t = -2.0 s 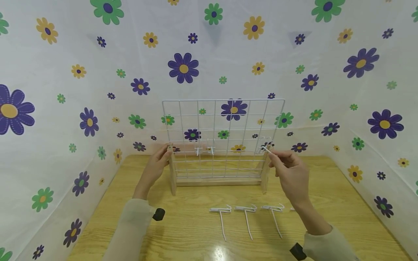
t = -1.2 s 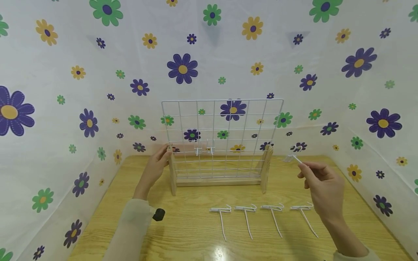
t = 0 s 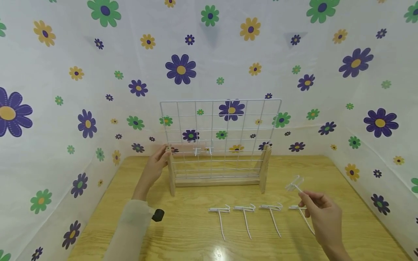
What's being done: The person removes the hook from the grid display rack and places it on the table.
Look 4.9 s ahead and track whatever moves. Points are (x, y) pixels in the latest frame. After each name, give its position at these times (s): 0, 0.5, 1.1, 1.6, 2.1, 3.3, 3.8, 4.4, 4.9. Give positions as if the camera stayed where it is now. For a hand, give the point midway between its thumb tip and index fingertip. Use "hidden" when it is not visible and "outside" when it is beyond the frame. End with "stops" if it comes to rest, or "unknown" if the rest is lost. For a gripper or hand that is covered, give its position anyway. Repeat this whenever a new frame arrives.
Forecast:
short white metal hook: (297, 187) (297, 201) (296, 212) (293, 220) (292, 223) (294, 226) (295, 227) stops
right hand: (299, 193) (297, 203) (294, 212) (294, 219) (293, 222) (297, 233) (299, 238) stops

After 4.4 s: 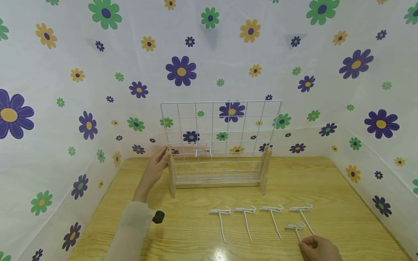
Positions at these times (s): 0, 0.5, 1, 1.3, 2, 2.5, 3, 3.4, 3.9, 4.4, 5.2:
right hand: (299, 241) (299, 241) (298, 232) (292, 221) (263, 193) (248, 174) (229, 161) (215, 159) (210, 156) (212, 154) (215, 151)

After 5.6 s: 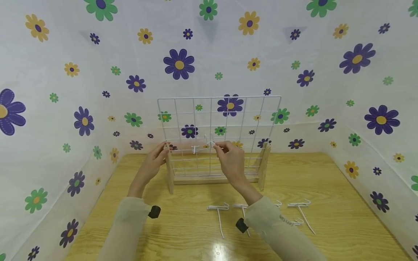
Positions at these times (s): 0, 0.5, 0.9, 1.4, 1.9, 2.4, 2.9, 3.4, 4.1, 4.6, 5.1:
short white metal hook: (213, 144) (217, 143) (222, 143) (229, 143) (237, 147) (246, 153) (260, 165) (266, 169) (274, 176) (276, 183) (275, 193)
right hand: (216, 145) (220, 144) (224, 145) (232, 148) (241, 151) (251, 160) (263, 170) (270, 175) (277, 181) (279, 189) (277, 196)

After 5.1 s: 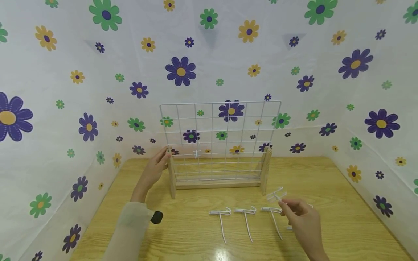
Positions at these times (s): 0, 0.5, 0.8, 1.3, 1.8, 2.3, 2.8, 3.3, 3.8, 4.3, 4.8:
short white metal hook: (277, 196) (273, 207) (270, 213) (264, 222) (263, 225) (263, 226) (263, 227) (264, 229) stops
right hand: (279, 200) (274, 209) (271, 215) (266, 224) (265, 226) (265, 228) (266, 233) (266, 240) stops

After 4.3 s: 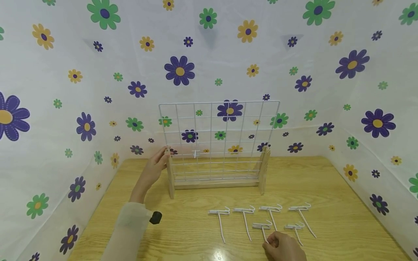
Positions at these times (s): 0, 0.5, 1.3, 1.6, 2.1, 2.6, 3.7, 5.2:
right hand: (263, 241) (264, 242) (264, 222) (258, 206) (241, 188) (225, 172) (198, 159) (201, 150)

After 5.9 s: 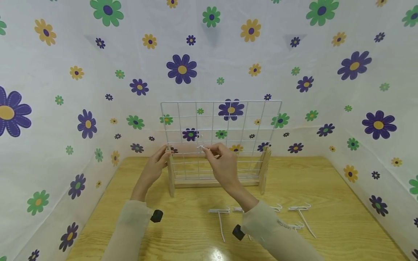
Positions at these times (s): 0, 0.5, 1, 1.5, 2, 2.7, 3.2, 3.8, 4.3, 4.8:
short white metal hook: (202, 147) (210, 150) (221, 156) (230, 164) (237, 172) (243, 180) (243, 189) (241, 198) (238, 209) (236, 218)
right hand: (206, 149) (215, 153) (227, 159) (235, 166) (242, 175) (247, 183) (247, 192) (247, 200) (244, 211) (241, 218)

